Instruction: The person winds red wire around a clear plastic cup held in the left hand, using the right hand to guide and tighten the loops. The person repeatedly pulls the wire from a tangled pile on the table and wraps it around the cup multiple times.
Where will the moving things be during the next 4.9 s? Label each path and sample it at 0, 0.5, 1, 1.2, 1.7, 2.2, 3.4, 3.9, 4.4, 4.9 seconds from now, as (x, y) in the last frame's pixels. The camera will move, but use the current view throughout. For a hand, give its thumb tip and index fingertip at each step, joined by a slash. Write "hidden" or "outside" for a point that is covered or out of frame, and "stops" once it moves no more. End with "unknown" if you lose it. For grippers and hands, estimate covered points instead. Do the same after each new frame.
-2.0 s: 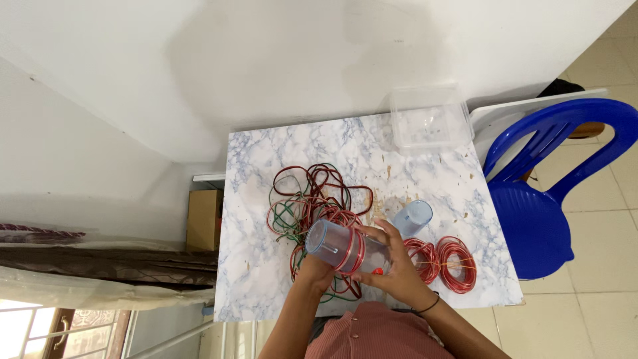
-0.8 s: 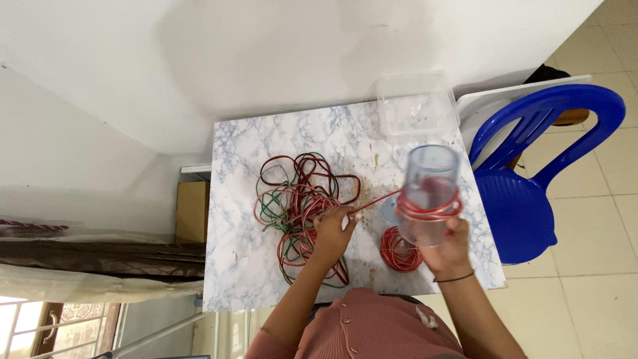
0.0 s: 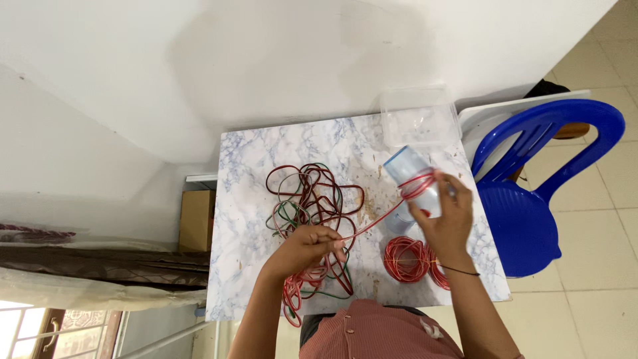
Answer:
clear blue plastic cup: (417, 182) (352, 244) (366, 233) (376, 222) (427, 179) (457, 164) (383, 205) (380, 208) (406, 197) (365, 219)
long bright red wire: (329, 251) (332, 237) (370, 240) (370, 238) (339, 218) (298, 207) (319, 212) (319, 217) (325, 214) (293, 222)
left hand: (339, 242)/(343, 246) (346, 204)/(344, 207) (356, 224)/(359, 212) (364, 250)/(364, 237) (320, 232)/(321, 211) (193, 240)/(190, 232) (354, 219)/(360, 226) (354, 246)/(350, 247) (354, 237)/(351, 228) (355, 233)/(351, 229)
right hand: (409, 204)/(433, 172) (364, 266)/(358, 227) (375, 268)/(384, 216) (384, 255)/(396, 204) (424, 203)/(445, 169) (452, 187)/(475, 160) (385, 229)/(401, 191) (380, 234)/(397, 195) (401, 222)/(426, 191) (373, 243)/(371, 208)

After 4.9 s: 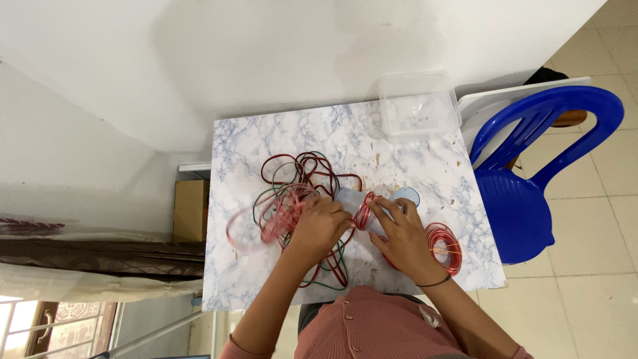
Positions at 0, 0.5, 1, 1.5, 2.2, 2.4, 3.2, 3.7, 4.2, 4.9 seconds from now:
clear blue plastic cup: (363, 210) (368, 257) (367, 239) (418, 167) (364, 194) (345, 221) (425, 162) (458, 163) (443, 188) (419, 196)
long bright red wire: (289, 214) (344, 216) (374, 243) (319, 200) (315, 208) (345, 224) (299, 222) (302, 222) (283, 204) (287, 203)
left hand: (352, 225)/(348, 221) (363, 234)/(357, 217) (355, 243)/(355, 219) (297, 221)/(298, 198) (291, 223)/(287, 203) (341, 244)/(322, 191) (271, 231)/(261, 212) (315, 258)/(302, 219) (278, 210)/(282, 206) (288, 215)/(287, 196)
right hand: (371, 235)/(369, 200) (389, 269)/(366, 236) (400, 255)/(369, 222) (446, 193)/(431, 158) (382, 215)/(381, 182) (366, 240)/(359, 201) (442, 170)/(457, 166) (474, 185)/(457, 181) (426, 199)/(454, 185) (449, 216)/(475, 208)

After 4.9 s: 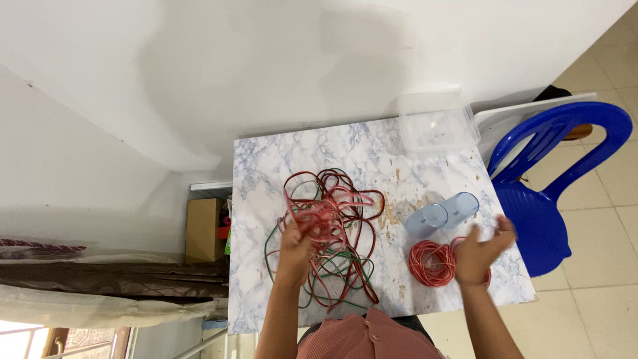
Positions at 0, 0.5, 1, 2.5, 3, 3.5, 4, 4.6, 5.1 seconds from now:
long bright red wire: (317, 217) (340, 218) (353, 239) (333, 225) (346, 238) (341, 210) (321, 221) (326, 241) (306, 268)
left hand: (319, 229)/(317, 211) (281, 224)/(280, 215) (346, 258)/(365, 246) (248, 238)/(229, 219) (337, 252)/(332, 236) (231, 230)/(231, 216) (230, 224)/(242, 225) (283, 243)/(278, 250) (259, 276)/(274, 275)
right hand: (473, 226)/(498, 217) (390, 204)/(384, 197) (390, 202)/(377, 199) (423, 210)/(419, 186) (352, 257)/(358, 243) (428, 186)/(408, 168) (439, 188)/(431, 205) (370, 254)/(375, 242) (329, 284)/(308, 255)

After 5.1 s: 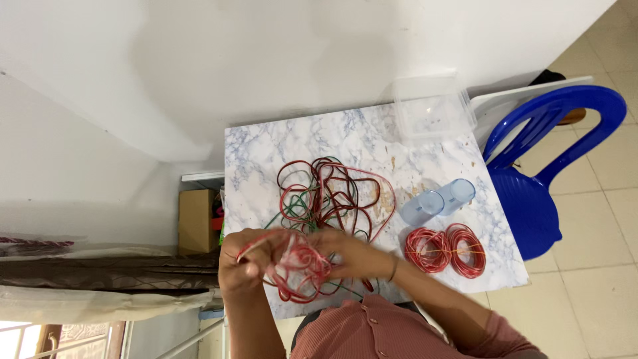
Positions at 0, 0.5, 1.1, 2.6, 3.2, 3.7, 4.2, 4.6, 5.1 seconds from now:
long bright red wire: (301, 261) (298, 238) (327, 242) (315, 246) (318, 216) (321, 224) (306, 247) (315, 186) (318, 203)
left hand: (252, 269)/(268, 268) (139, 269)/(160, 263) (295, 240)/(284, 227) (197, 252)/(169, 266) (239, 248)/(248, 255) (292, 239)/(303, 235) (221, 258)/(232, 268) (95, 269)/(122, 260) (266, 225)/(244, 224)
right hand: (324, 276)/(304, 248) (472, 177)/(462, 187) (386, 234)/(394, 205) (428, 207)/(436, 192) (409, 194)/(403, 188) (396, 204)/(400, 186) (336, 257)/(323, 242) (408, 154)/(405, 146) (376, 210)/(374, 182)

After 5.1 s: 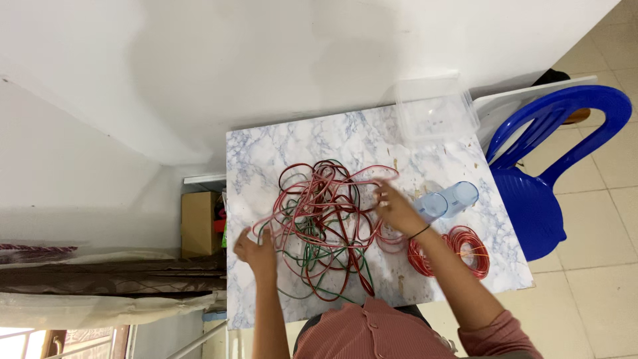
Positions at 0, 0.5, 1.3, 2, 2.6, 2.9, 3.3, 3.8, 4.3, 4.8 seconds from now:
long bright red wire: (319, 204) (340, 212) (344, 196) (313, 207) (326, 234) (326, 244) (332, 178) (322, 196) (333, 222) (347, 202)
left hand: (267, 228)/(245, 227) (333, 215)/(327, 222) (111, 219)/(126, 219) (230, 208)/(236, 204) (317, 238)/(320, 199) (303, 264)/(286, 194) (123, 234)/(126, 229) (295, 248)/(291, 248) (118, 207)/(121, 197) (340, 211)/(324, 194)
right hand: (377, 210)/(375, 183) (351, 260)/(348, 247) (431, 166)/(424, 160) (528, 197)/(513, 195) (330, 256)/(322, 221) (343, 255)/(336, 240) (565, 142)/(549, 145) (330, 233)/(327, 189) (381, 213)/(378, 198) (420, 174)/(411, 171)

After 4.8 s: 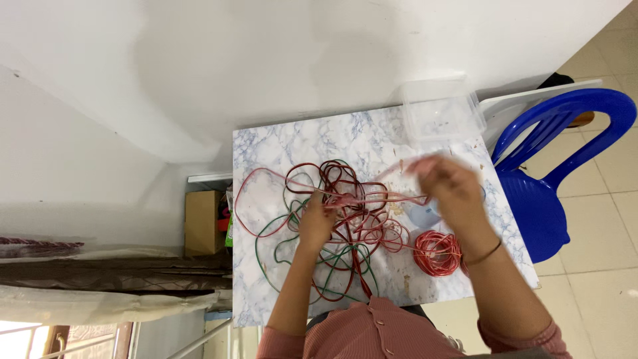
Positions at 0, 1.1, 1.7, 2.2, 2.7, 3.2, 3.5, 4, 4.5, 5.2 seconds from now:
long bright red wire: (349, 204) (334, 232) (323, 214) (319, 224) (327, 207) (325, 216) (332, 199) (307, 220) (321, 226) (305, 199)
left hand: (341, 213)/(325, 196) (200, 230)/(199, 230) (285, 227)/(274, 227) (301, 238)/(290, 233) (279, 227)/(276, 221) (298, 211)/(297, 206) (186, 205)/(193, 196) (173, 247)/(169, 240) (300, 221)/(300, 200) (90, 217)/(95, 211)
right hand: (424, 177)/(414, 174) (547, 145)/(546, 134) (343, 241)/(340, 212) (343, 199)/(352, 196) (435, 108)/(422, 114) (331, 226)/(333, 204) (405, 173)/(398, 171) (490, 165)/(505, 141) (325, 235)/(316, 219) (381, 193)/(371, 176)

